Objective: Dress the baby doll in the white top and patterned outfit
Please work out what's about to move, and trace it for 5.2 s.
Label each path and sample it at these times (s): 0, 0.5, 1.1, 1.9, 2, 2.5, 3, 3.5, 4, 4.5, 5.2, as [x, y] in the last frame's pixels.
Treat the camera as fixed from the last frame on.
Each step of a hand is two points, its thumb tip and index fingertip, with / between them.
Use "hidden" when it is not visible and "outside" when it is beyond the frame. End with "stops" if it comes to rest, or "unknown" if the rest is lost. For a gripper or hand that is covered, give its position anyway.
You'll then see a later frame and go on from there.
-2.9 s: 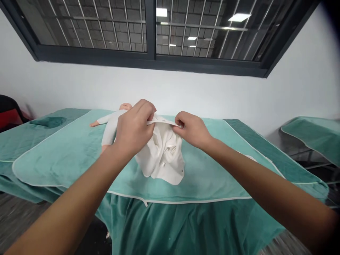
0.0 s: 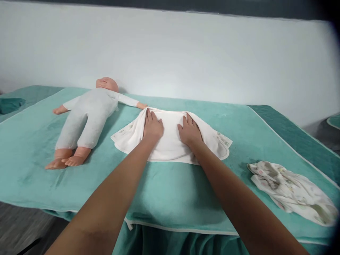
left hand: [160, 120]/[152, 113] [160, 120]/[151, 109] [161, 122]/[151, 116] [160, 143]/[154, 133] [160, 145]/[154, 134] [163, 143]/[167, 130] [165, 138]/[168, 125] [170, 140]/[168, 125] [165, 134]/[165, 130] [163, 133]/[165, 129] [163, 133]/[165, 128]
right hand: [180, 125]/[184, 117] [184, 124]/[184, 114] [177, 123]/[183, 118] [174, 160]/[177, 145] [175, 172]/[174, 156] [177, 183]/[167, 178] [154, 162]/[151, 161] [154, 169]/[144, 163] [230, 142]/[232, 143] [229, 129]/[231, 126] [225, 124]/[228, 118]

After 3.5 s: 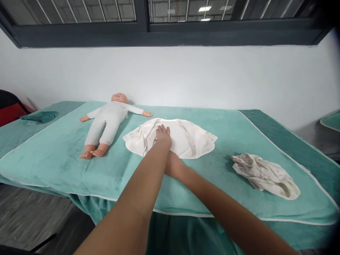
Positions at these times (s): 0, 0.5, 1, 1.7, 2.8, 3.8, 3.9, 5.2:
left hand: [169, 140]/[168, 128] [165, 135]/[165, 131] [163, 134]/[165, 130] [163, 133]/[165, 130] [163, 134]/[166, 131] [163, 133]/[166, 131] [163, 133]/[166, 131] [158, 131]/[158, 127]
right hand: [155, 159]/[148, 155] [217, 139]/[220, 141] [216, 129]/[219, 127] [214, 125]/[216, 120] [219, 126]/[222, 127] [216, 126]/[214, 125] [218, 126]/[215, 125] [162, 134]/[161, 128]

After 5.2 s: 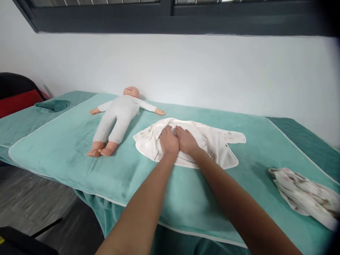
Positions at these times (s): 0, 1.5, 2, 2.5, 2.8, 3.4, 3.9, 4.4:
white patterned baby top: [192, 139] [175, 145] stops
left hand: [172, 132]/[172, 127] [174, 160]/[181, 164] [179, 159]/[185, 160] [178, 159]/[185, 161] [180, 158]/[186, 161] [180, 159]/[186, 161] stops
right hand: [177, 136]/[174, 129] [160, 152]/[157, 142] [184, 159]/[183, 145] [201, 173]/[205, 157] [186, 153]/[189, 141] [189, 146]/[197, 137] [183, 135]/[192, 128] [183, 131]/[191, 125]

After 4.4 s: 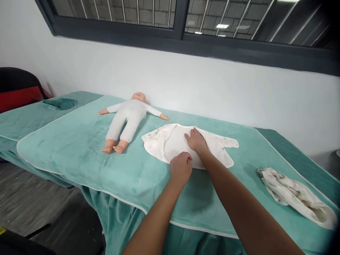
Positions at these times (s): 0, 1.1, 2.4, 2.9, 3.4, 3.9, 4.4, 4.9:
white patterned baby top: [183, 144] [172, 139] [172, 139] [172, 139] [166, 139] [173, 144] [174, 140] [175, 145]
baby doll: [131, 114] [128, 114] [198, 141] [198, 144] [197, 143] [195, 139] [195, 140] [198, 142]
left hand: [186, 159]/[192, 161] [122, 127]/[117, 120] [194, 141]/[191, 133] [188, 140]/[186, 138] [180, 135]/[179, 133] [161, 128]/[162, 129] [174, 128]/[173, 130] [170, 129]/[168, 127]
right hand: [186, 134]/[192, 129] [145, 114]/[152, 110] [196, 114]/[200, 113] [170, 125]/[170, 123] [173, 122]/[174, 123] [173, 125]/[175, 128] [174, 129]/[175, 130] [213, 127]/[213, 129]

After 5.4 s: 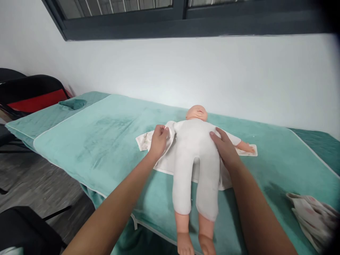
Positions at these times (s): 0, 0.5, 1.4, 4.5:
white patterned baby top: [167, 152] [176, 141] [182, 143] [217, 150]
baby doll: [195, 147] [188, 151] [186, 152] [179, 155]
left hand: [167, 128]/[166, 131] [194, 119]/[188, 123] [170, 167]/[171, 163] [210, 134]/[211, 126]
right hand: [212, 133]/[216, 129] [201, 138]/[205, 128] [233, 135]/[231, 141] [236, 125]/[224, 123]

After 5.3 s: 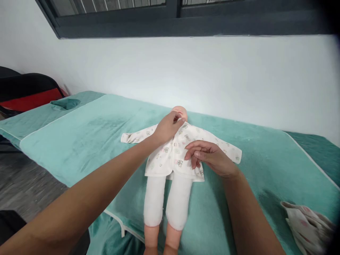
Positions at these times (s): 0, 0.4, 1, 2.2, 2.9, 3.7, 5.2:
left hand: [184, 119]/[182, 121] [160, 134]/[166, 128] [122, 139]/[126, 130] [120, 142]/[125, 136] [123, 139]/[126, 136] stops
right hand: [193, 153]/[186, 149] [190, 165]/[187, 171] [222, 160]/[229, 158] [212, 158]/[221, 149] [216, 146]/[223, 140] [218, 155]/[227, 143] [204, 189]/[204, 196]

